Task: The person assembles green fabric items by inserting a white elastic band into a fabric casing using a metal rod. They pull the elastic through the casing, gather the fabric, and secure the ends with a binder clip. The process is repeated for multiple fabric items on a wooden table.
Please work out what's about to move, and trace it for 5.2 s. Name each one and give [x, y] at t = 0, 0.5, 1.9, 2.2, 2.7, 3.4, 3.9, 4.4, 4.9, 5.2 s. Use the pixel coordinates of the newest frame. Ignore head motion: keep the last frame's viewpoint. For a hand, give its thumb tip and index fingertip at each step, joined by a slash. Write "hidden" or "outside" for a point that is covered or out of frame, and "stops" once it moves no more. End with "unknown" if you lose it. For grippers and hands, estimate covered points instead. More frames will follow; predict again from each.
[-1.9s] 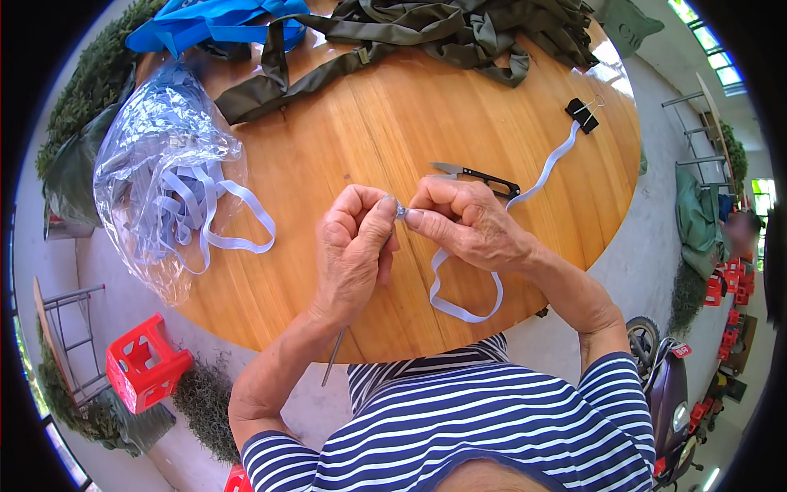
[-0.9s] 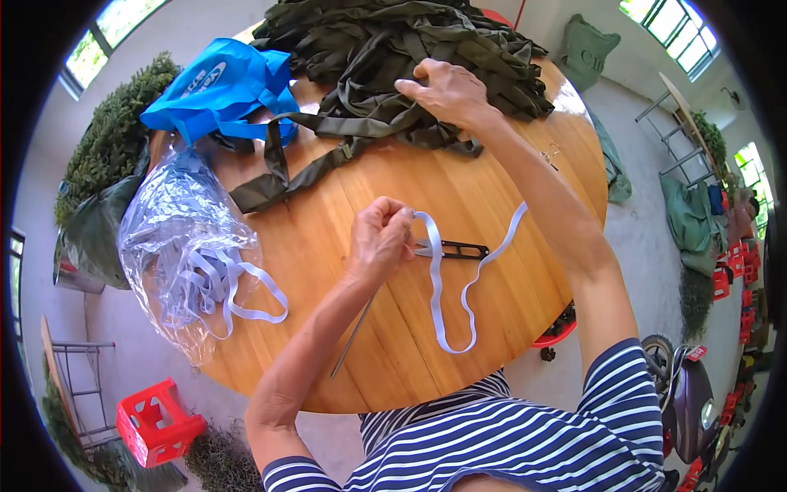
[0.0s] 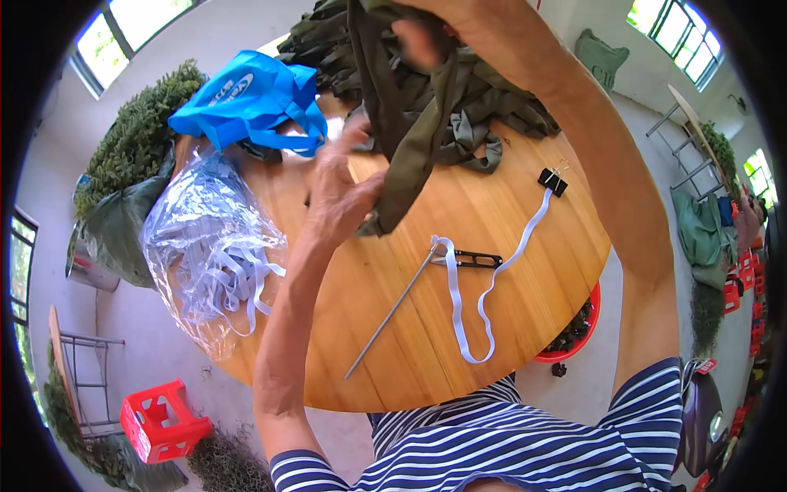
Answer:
olive green fabric casing loop: [412, 148] [385, 111] [350, 201] [360, 205] [358, 207] [327, 201] [330, 199] [334, 207] [363, 217] [383, 215]
thin metal threading rod: [391, 311] [391, 311] [391, 311] [391, 311] [391, 311] [388, 223] [395, 226] [398, 233] [410, 245] hidden
white elastic band strip: [489, 332] [489, 332] [489, 332] [489, 332] [489, 332] [474, 314] [485, 316] [497, 319] [490, 319] [491, 319]
left hand: [389, 162]/[374, 126] [413, 154]/[428, 162] [366, 212]/[354, 187] [380, 226]/[359, 181] [352, 215]/[341, 182] [336, 211]/[329, 200] [351, 219]/[337, 195] [353, 224]/[327, 173] [391, 252]/[373, 197] [382, 231]/[390, 218]
right hand: outside/[370, 7] outside/[296, 8] [387, 227]/[395, 214] [394, 213]/[388, 216] [402, 215]/[402, 210] [430, 238]/[430, 234] [435, 239]/[435, 235] [444, 245]/[443, 245] [424, 245]/[416, 244] [428, 244]/[417, 233]

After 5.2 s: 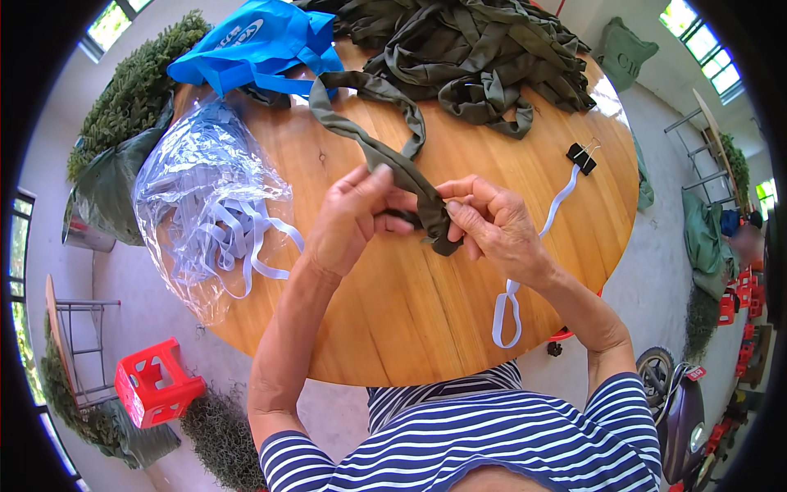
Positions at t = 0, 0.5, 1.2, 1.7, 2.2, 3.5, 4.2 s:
olive green fabric casing loop: [400, 170] [409, 181] [416, 192] [399, 197] [385, 197] [416, 232] [397, 186]
white elastic band strip: [510, 295] [498, 311] [501, 289] [494, 292] [509, 296] [462, 254] [553, 200]
left hand: [400, 186]/[408, 173] [440, 227]/[448, 211] [385, 165]/[406, 166] [364, 158]/[390, 159] [330, 147]/[352, 147] [408, 168]/[411, 176] [340, 167]/[354, 160]
right hand: [451, 206]/[437, 193] [465, 225]/[445, 193] [475, 221]/[463, 202] [460, 207]/[435, 200] [470, 252]/[463, 258] [443, 104]/[437, 74] [460, 199]/[435, 193]

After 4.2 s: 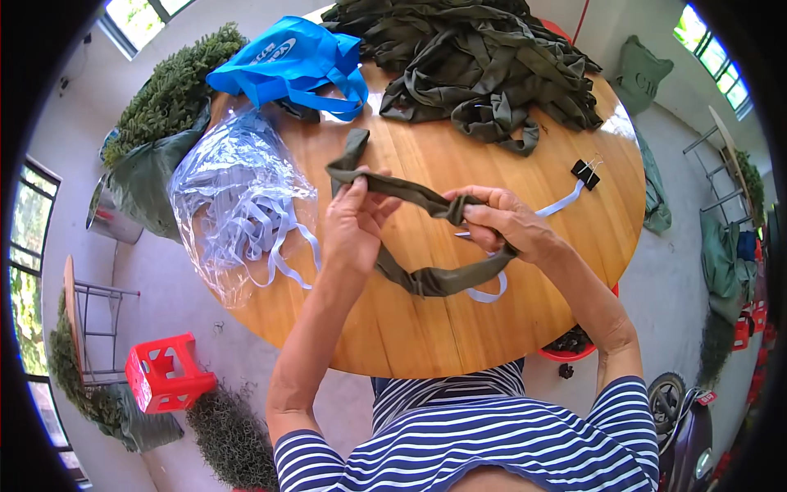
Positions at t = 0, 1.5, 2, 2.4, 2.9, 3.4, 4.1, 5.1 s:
olive green fabric casing loop: [412, 194] [434, 203] [425, 213] [447, 235] [408, 225] [407, 219] [428, 232] [449, 253]
white elastic band strip: [551, 209] [542, 206] [540, 208] [545, 210] [536, 211] [532, 208] [531, 208] [519, 211]
left hand: [363, 176]/[375, 171] [397, 183]/[416, 206] [435, 216]/[451, 234] [426, 209]/[445, 213] [327, 165]/[350, 166] [342, 174]/[368, 180] [347, 189]/[371, 194] [359, 202]/[381, 211]
right hand: [466, 207]/[446, 202] [505, 248]/[496, 234] [488, 264]/[480, 241] [469, 263]/[469, 238] [495, 297]/[494, 268] [475, 282]/[465, 240] [495, 259]/[478, 236] [510, 254]/[485, 251]

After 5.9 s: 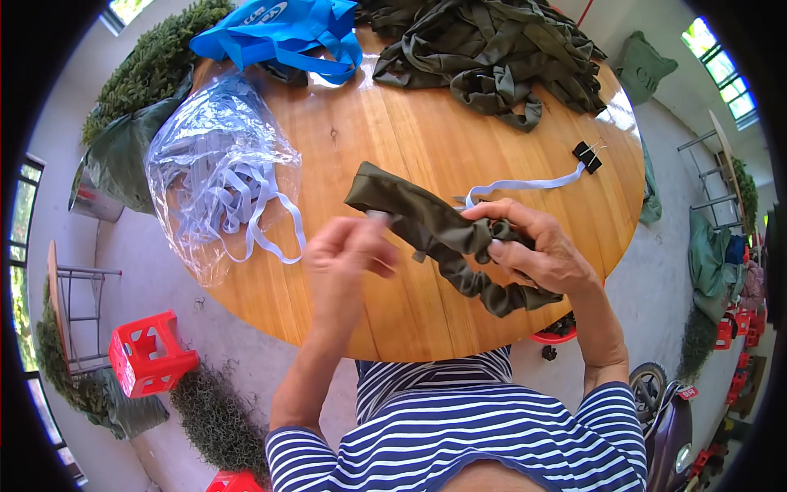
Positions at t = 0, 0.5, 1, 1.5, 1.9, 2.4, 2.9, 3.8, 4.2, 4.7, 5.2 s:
olive green fabric casing loop: [445, 234] [444, 252] [437, 263] [410, 253] [383, 245] [408, 185] [426, 179] [393, 212] [417, 244] [424, 260] [432, 263]
white elastic band strip: [519, 184] [512, 204] [506, 208] [476, 191] [475, 174] [485, 137] [495, 148] [473, 157] [442, 168] [450, 177] [449, 173]
left hand: [365, 212]/[381, 223] [347, 182]/[352, 208] [399, 231]/[420, 249] [374, 219]/[392, 229] [331, 211]/[374, 206] [307, 283]/[334, 292] [286, 191]/[311, 180] [410, 232]/[422, 206] [397, 239]/[423, 225] [361, 229]/[397, 203] [408, 244]/[432, 224]
right hand: [492, 250]/[470, 219] [504, 265]/[477, 246] [487, 301]/[471, 264] [480, 294]/[472, 265] [467, 333]/[442, 272] [491, 177]/[501, 177] [381, 284]/[381, 223] [447, 274]/[439, 227] [462, 289]/[455, 251] [480, 290]/[467, 266] [475, 287]/[462, 262]

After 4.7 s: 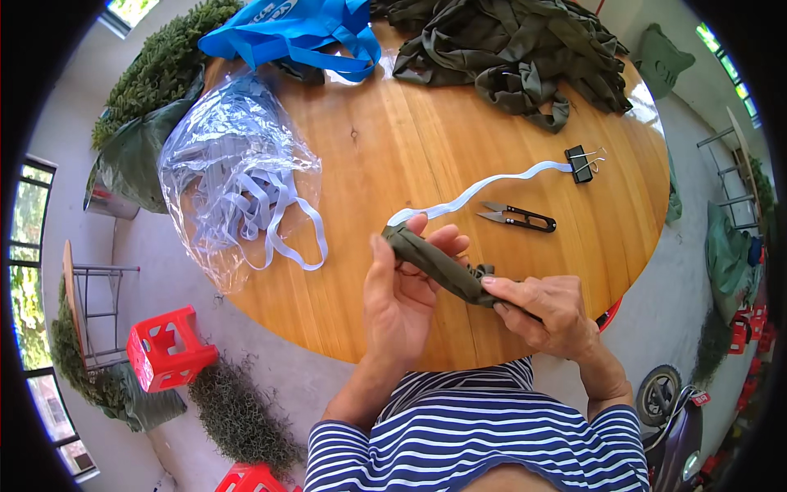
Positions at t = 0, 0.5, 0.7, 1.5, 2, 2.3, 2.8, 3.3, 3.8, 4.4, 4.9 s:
olive green fabric casing loop: [450, 273] [458, 275] [460, 279] [480, 294] [483, 298] [481, 298] [490, 290] [486, 295] [481, 303] stops
white elastic band strip: [477, 187] [476, 181] [475, 189] [481, 208] [482, 201] [478, 203] [479, 195] [482, 206] [492, 219] [494, 220] [485, 216]
left hand: [385, 242]/[422, 214] [434, 257]/[458, 234] [398, 252]/[453, 240] [397, 259]/[455, 249] [398, 254]/[444, 246] [401, 254]/[454, 247] [410, 251]/[442, 240] [431, 260]/[452, 264] [429, 272]/[436, 255] [411, 265]/[436, 259] [429, 283]/[436, 258]
right hand: [506, 302]/[494, 280] [501, 299]/[489, 275] [504, 305]/[489, 283] [512, 292]/[494, 286] [509, 290]/[494, 284] [499, 287]/[483, 283] [514, 278]/[496, 280] [510, 279]/[497, 279] [509, 288]/[496, 282] [508, 291]/[497, 285] [512, 284]/[501, 282]

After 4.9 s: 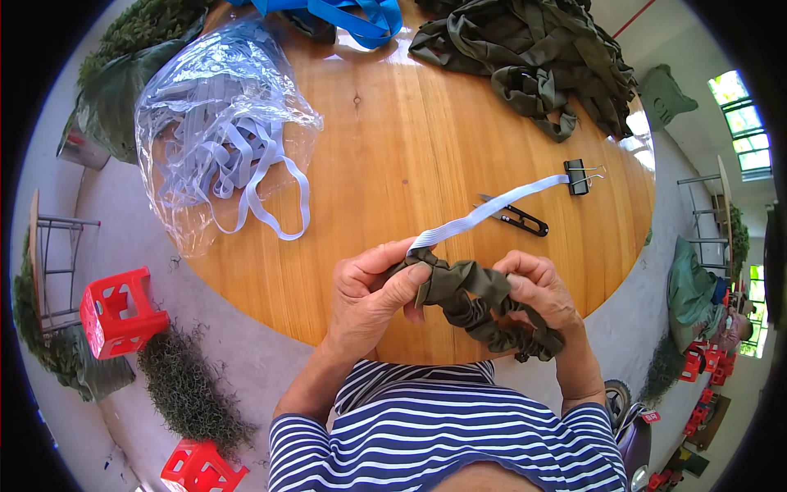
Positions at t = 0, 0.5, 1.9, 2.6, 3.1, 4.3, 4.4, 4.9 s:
olive green fabric casing loop: [477, 298] [477, 294] [467, 290] [456, 286] [456, 289] [472, 292] [471, 294] [482, 314]
white elastic band strip: [488, 208] [487, 201] [489, 198] [489, 201] [491, 200] [489, 198] [490, 200] [526, 193]
left hand: [424, 270]/[431, 243] [420, 264]/[418, 221] [444, 266]/[466, 264] [406, 243]/[456, 251] [407, 249]/[445, 241] [429, 252]/[456, 247] [425, 251]/[454, 246] [450, 268]/[465, 259]
right hand: [503, 281]/[490, 278] [509, 284]/[489, 283] [485, 303]/[485, 280] [478, 296]/[468, 260] [486, 305]/[465, 269] [488, 303]/[471, 264] [492, 306]/[471, 265] [477, 247]/[462, 215]

